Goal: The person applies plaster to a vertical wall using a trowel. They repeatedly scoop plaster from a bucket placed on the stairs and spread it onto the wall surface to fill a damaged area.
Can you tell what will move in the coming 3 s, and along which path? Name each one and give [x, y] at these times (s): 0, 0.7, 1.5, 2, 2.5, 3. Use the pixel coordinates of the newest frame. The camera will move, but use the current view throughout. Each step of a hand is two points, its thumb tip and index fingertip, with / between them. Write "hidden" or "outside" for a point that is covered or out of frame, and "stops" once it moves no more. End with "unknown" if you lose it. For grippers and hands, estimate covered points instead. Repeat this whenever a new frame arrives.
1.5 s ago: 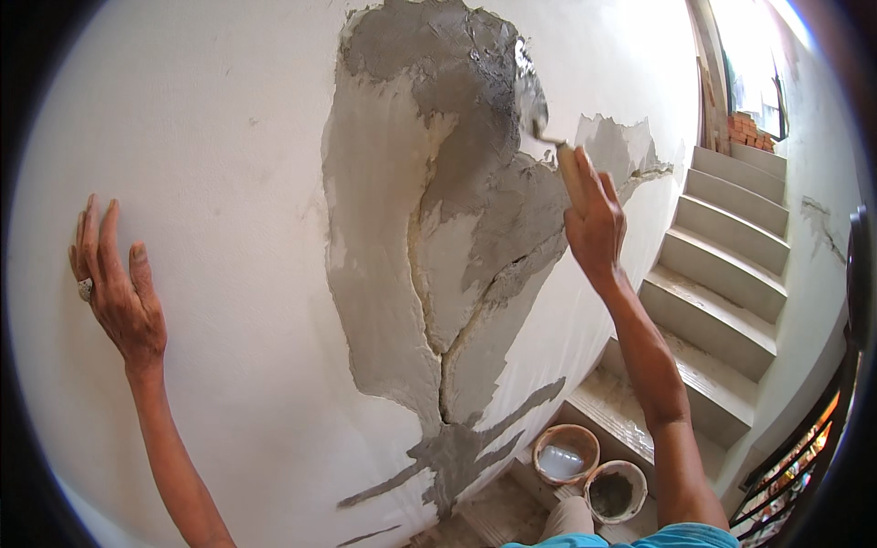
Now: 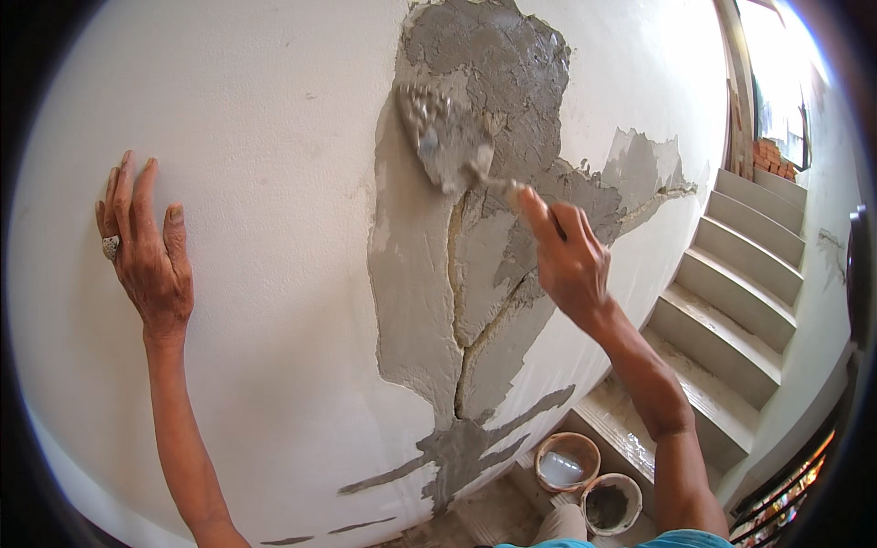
right hand: [558, 227]/[529, 187] [552, 169]/[527, 118] [570, 145]/[539, 89] [574, 155]/[549, 96] [557, 160]/[530, 104] [559, 166]/[530, 119]

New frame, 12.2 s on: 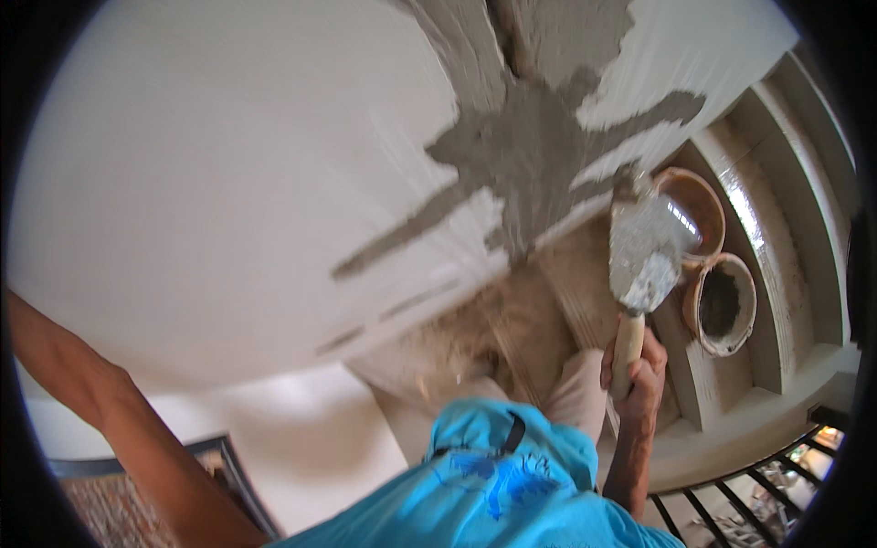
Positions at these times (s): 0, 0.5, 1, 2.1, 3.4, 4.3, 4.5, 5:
right hand: [637, 365]/[616, 327] [590, 378]/[585, 304] [693, 414]/[695, 188] unknown

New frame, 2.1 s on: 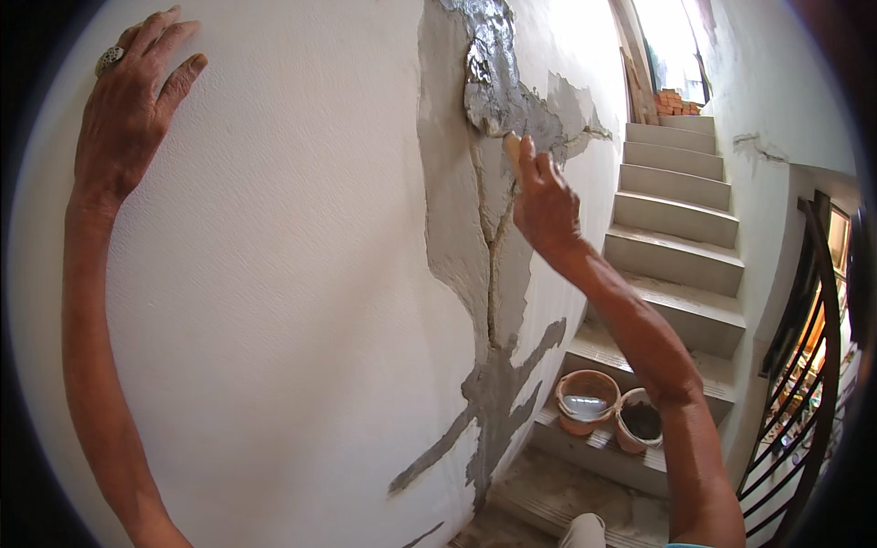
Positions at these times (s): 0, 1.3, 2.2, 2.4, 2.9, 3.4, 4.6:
right hand: [528, 195]/[529, 142] [537, 185]/[534, 137] [529, 152]/[520, 106] [545, 174]/[535, 127] [536, 185]/[525, 138] [534, 193]/[525, 144] [545, 204]/[544, 152]

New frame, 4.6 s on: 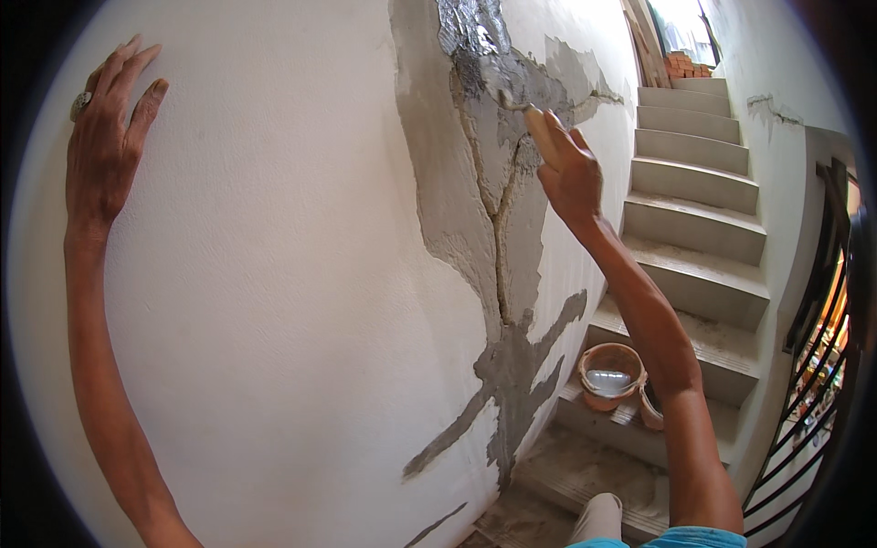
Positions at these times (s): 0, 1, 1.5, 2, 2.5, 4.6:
right hand: [557, 172]/[550, 117] [530, 177]/[522, 126] [519, 142]/[509, 89] [515, 103]/[504, 57] [510, 100]/[494, 51] [708, 409]/[711, 401]

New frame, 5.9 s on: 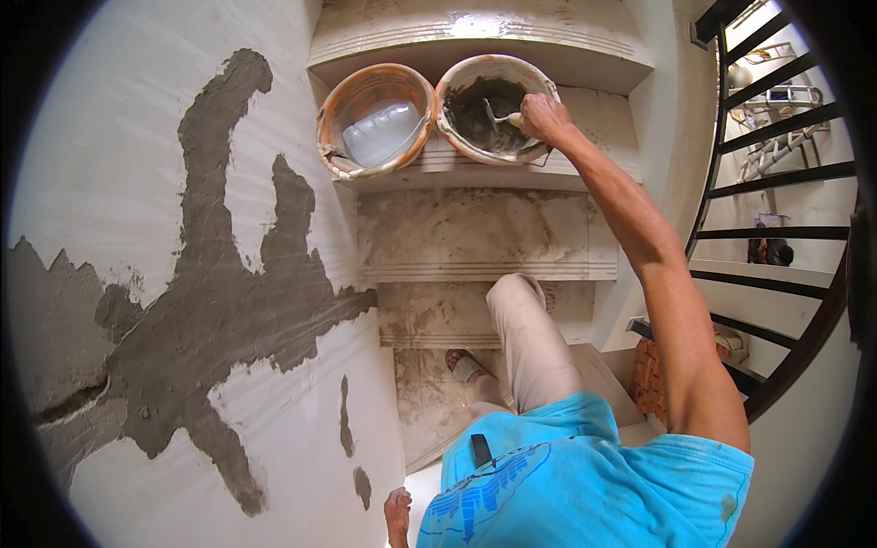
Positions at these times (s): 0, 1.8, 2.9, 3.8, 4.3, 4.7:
left hand: [405, 493]/[405, 490] [404, 489]/[404, 484] [372, 492]/[360, 478] unknown
right hand: [519, 116]/[527, 115] [549, 164]/[531, 154] [540, 163]/[521, 153] [214, 533]/[125, 402] unknown

